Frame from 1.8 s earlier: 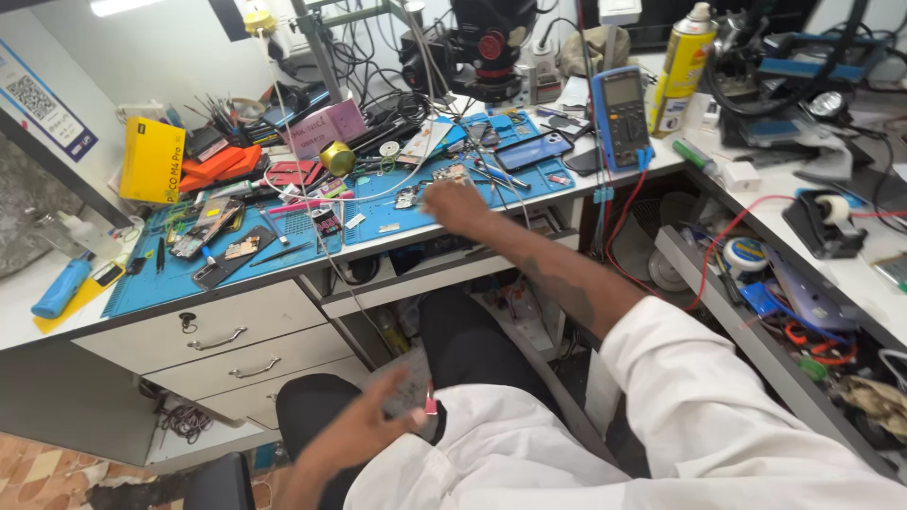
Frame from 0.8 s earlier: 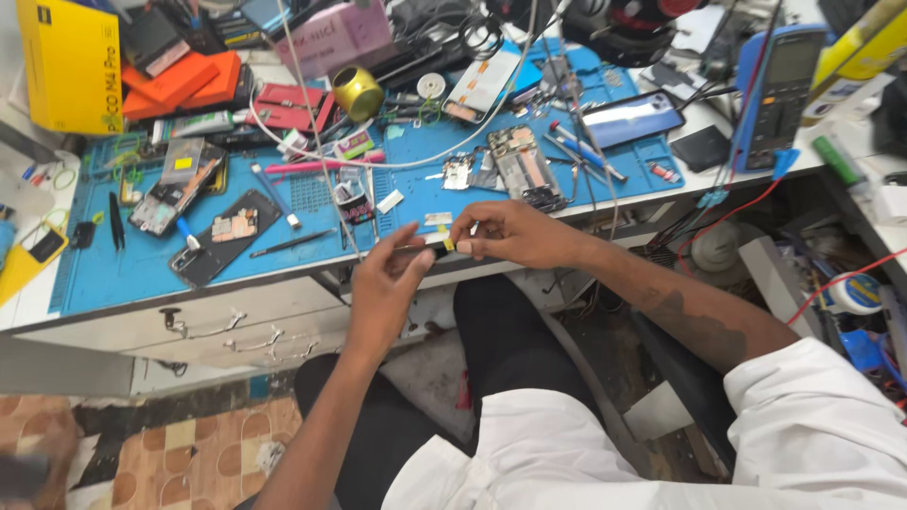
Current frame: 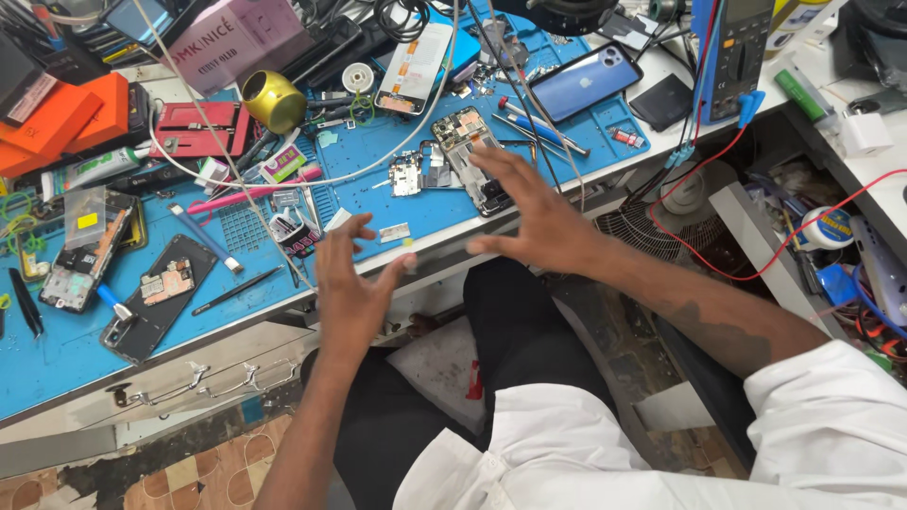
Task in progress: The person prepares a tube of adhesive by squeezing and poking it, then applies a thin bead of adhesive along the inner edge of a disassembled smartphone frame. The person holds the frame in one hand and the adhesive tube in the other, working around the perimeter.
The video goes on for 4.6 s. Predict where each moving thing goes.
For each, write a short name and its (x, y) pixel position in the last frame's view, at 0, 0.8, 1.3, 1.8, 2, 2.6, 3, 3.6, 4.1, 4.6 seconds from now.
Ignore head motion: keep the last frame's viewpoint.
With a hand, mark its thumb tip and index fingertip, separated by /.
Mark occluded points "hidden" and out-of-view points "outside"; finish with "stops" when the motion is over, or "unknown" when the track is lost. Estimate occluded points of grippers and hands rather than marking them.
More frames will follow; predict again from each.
grey and black smartphone frame: (475, 160) (475, 160) (474, 159) (448, 348) (419, 366) (251, 391) (206, 397) (223, 395) (225, 407) (204, 428)
flattened adhesive tube: (293, 231) (293, 231) (293, 231) (293, 231) (293, 231) (279, 206) (292, 212) (336, 209) (339, 195) (382, 179)
left hand: (410, 253)/(367, 210) (419, 368)/(382, 288) (409, 374)/(361, 284) (420, 414)/(369, 288) (451, 409)/(358, 300) (198, 400)/(256, 339) (104, 450)/(202, 351) (116, 441)/(220, 348) (116, 452)/(226, 356) (70, 499)/(221, 378)
right hand: (468, 252)/(473, 156) (469, 215)/(492, 135) (489, 194)/(491, 139) (491, 360)/(412, 311) (435, 382)/(383, 359) (279, 226)/(279, 201) (316, 214)/(293, 200) (363, 217)/(299, 186) (344, 208)/(312, 195) (383, 193)/(358, 160)

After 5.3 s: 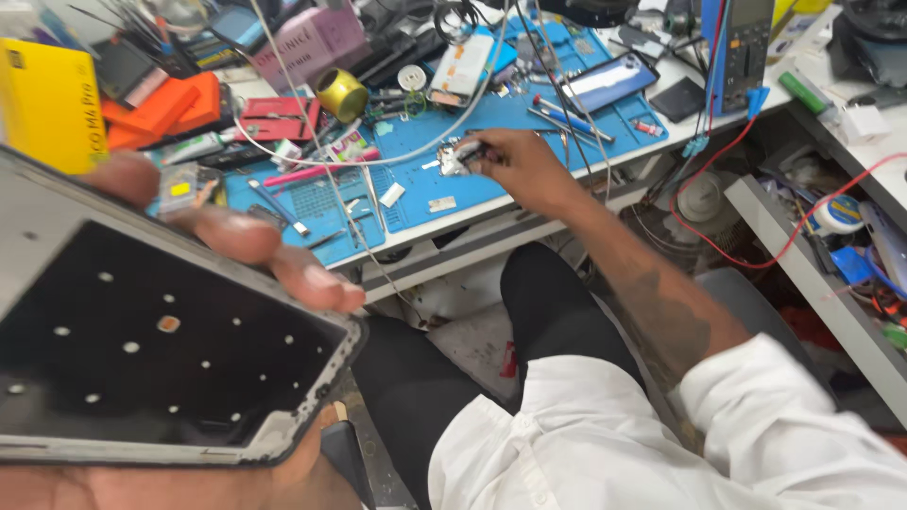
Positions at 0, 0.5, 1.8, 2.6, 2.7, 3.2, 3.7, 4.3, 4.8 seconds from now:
grey and black smartphone frame: (128, 326) (80, 352) (207, 399) (151, 478) (129, 495) outside (159, 479) (138, 484) (151, 477)
flattened adhesive tube: (461, 154) (487, 309) (475, 381) (447, 403) (447, 366) (531, 184) (485, 161) hidden hidden
left hand: outside/(178, 253) outside/(196, 287) outside/(277, 340) outside/(219, 400) outside/(199, 406) outside/(177, 377) outside/(193, 382) outside/(184, 354) outside/(224, 362)
right hand: (474, 171)/(466, 148) (490, 321)/(469, 282) (480, 384)/(466, 358) (457, 404)/(451, 381) (458, 374)/(460, 350) (533, 184)/(518, 167) (488, 160)/(485, 150) (476, 157)/(464, 142) (441, 170)/(455, 154)

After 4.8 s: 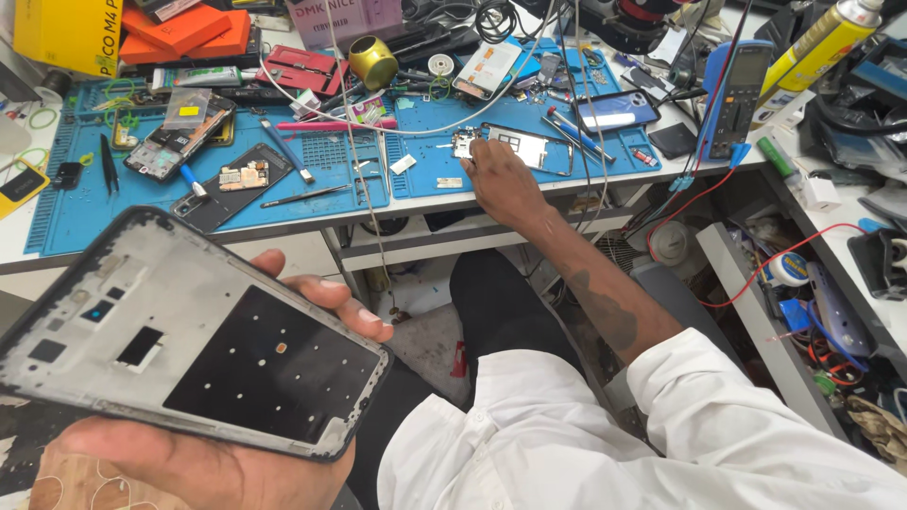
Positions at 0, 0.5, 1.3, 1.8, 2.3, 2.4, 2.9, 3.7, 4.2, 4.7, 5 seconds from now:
grey and black smartphone frame: (198, 337) (211, 335) (233, 336) (262, 322) (287, 304) (310, 295) (327, 288) (310, 272) stops
flattened adhesive tube: hidden (488, 177) (488, 265) (491, 279) (484, 266) (484, 268) (484, 189) (472, 151) (481, 147) (468, 144) (467, 146)
left hand: (71, 447)/(262, 266) (86, 435)/(275, 261) (98, 423)/(290, 285) (149, 386)/(308, 257) (199, 355)/(324, 244) (225, 327)/(340, 240) (242, 308)/(356, 236) (228, 288)/(341, 224) (229, 285)/(337, 224) (227, 288)/(341, 220) (225, 295)/(342, 223)
right hand: (461, 165)/(476, 154) (487, 188)/(472, 164) (507, 252)/(480, 243) (513, 264)/(488, 260) (512, 237)/(458, 226) (508, 240)/(459, 222) (480, 191)/(466, 175) (469, 159)/(467, 152) (471, 161)/(478, 148) (469, 148)/(472, 144) (478, 154)/(470, 144)

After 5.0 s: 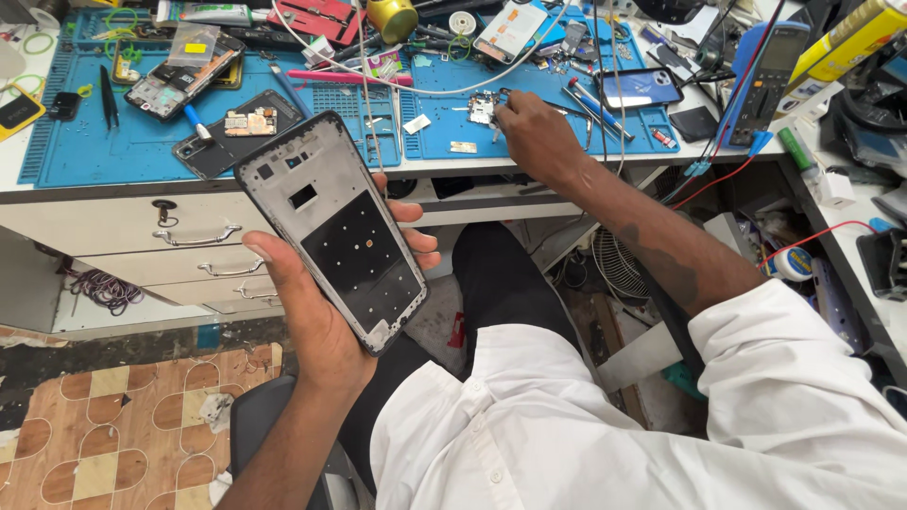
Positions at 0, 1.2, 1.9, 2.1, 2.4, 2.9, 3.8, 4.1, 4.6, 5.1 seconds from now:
grey and black smartphone frame: (332, 231) (332, 239) (349, 242) (348, 243) (346, 247) (343, 249) (316, 222) (393, 169) (407, 134) (409, 127)
flattened adhesive tube: (500, 113) (515, 149) (515, 228) (514, 233) (515, 234) (541, 231) (542, 168) (530, 149) (547, 143) (537, 138)
left hand: (248, 247)/(375, 181) (244, 246)/(366, 192) (263, 252)/(388, 192) (262, 254)/(390, 195) (260, 258)/(387, 195) (258, 260)/(377, 198) (265, 195)/(315, 187) (389, 145)/(396, 146) (411, 120)/(385, 102) (407, 112)/(379, 93)
right hand: (511, 123)/(503, 112) (522, 148)/(499, 142) (538, 231)/(499, 215) (538, 237)/(500, 223) (542, 233)/(498, 223) (557, 154)/(541, 225) (543, 162)/(532, 155) (537, 146)/(524, 135) (548, 154)/(539, 131) (561, 126)/(530, 129)

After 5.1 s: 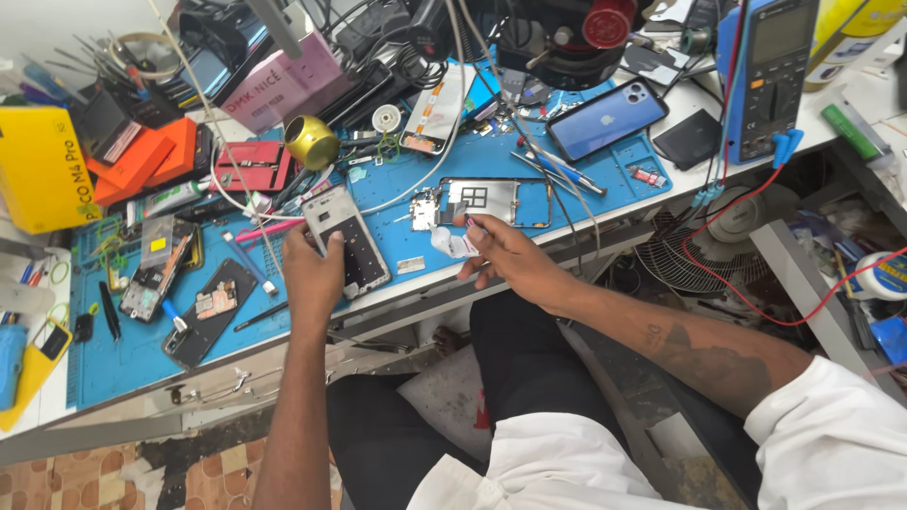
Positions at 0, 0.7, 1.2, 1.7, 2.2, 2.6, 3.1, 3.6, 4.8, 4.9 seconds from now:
flattened adhesive tube: (456, 242) (431, 279) (409, 327) (399, 328) (399, 322) (396, 341) (399, 310) (412, 315) (412, 323) (415, 326)
left hand: (335, 234)/(305, 223) (424, 328)/(404, 292) (380, 323)/(396, 317) (372, 324)/(372, 319) (438, 337)/(447, 327) (408, 328)/(431, 346) (411, 324)/(439, 319) (396, 328)/(440, 343) (404, 326)/(439, 340) (392, 325)/(438, 348)
right hand: (472, 231)/(453, 226) (447, 303)/(441, 271) (439, 349)/(433, 338) (439, 310)/(432, 340) (439, 357)/(442, 374) (433, 381)/(436, 397) (437, 345)/(436, 367) (436, 368)/(441, 385) (439, 361)/(461, 382) (437, 374)/(462, 392)

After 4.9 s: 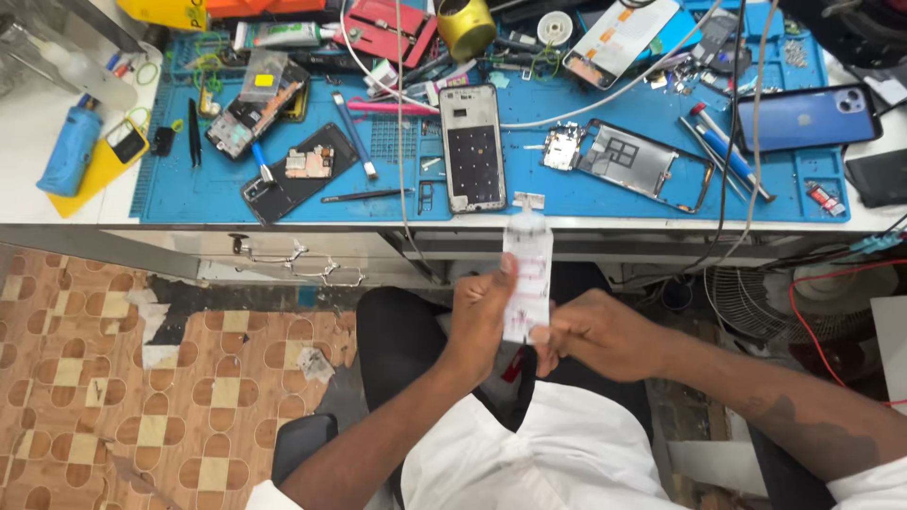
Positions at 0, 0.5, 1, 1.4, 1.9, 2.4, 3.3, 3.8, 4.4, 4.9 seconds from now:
flattened adhesive tube: (527, 276) (509, 288) (494, 296) (458, 287) (443, 313) (484, 300) (511, 288) (457, 304) (462, 288) (524, 319)
left hand: (508, 267)/(542, 308) (547, 294)/(572, 299) (501, 263)/(512, 275) (475, 295)/(512, 290) (429, 295)/(466, 279) (466, 274)/(486, 288) (517, 261)/(515, 263) (468, 296)/(464, 283) (477, 326)/(468, 270) (526, 316)/(526, 290)
right hand: (538, 335)/(552, 361) (531, 332)/(527, 351) (529, 325)/(536, 355) (492, 321)/(499, 351) (469, 344)/(481, 379) (508, 337)/(516, 374) (563, 376)/(556, 335) (504, 351)/(491, 334) (497, 321)/(488, 310) (543, 314)/(534, 290)

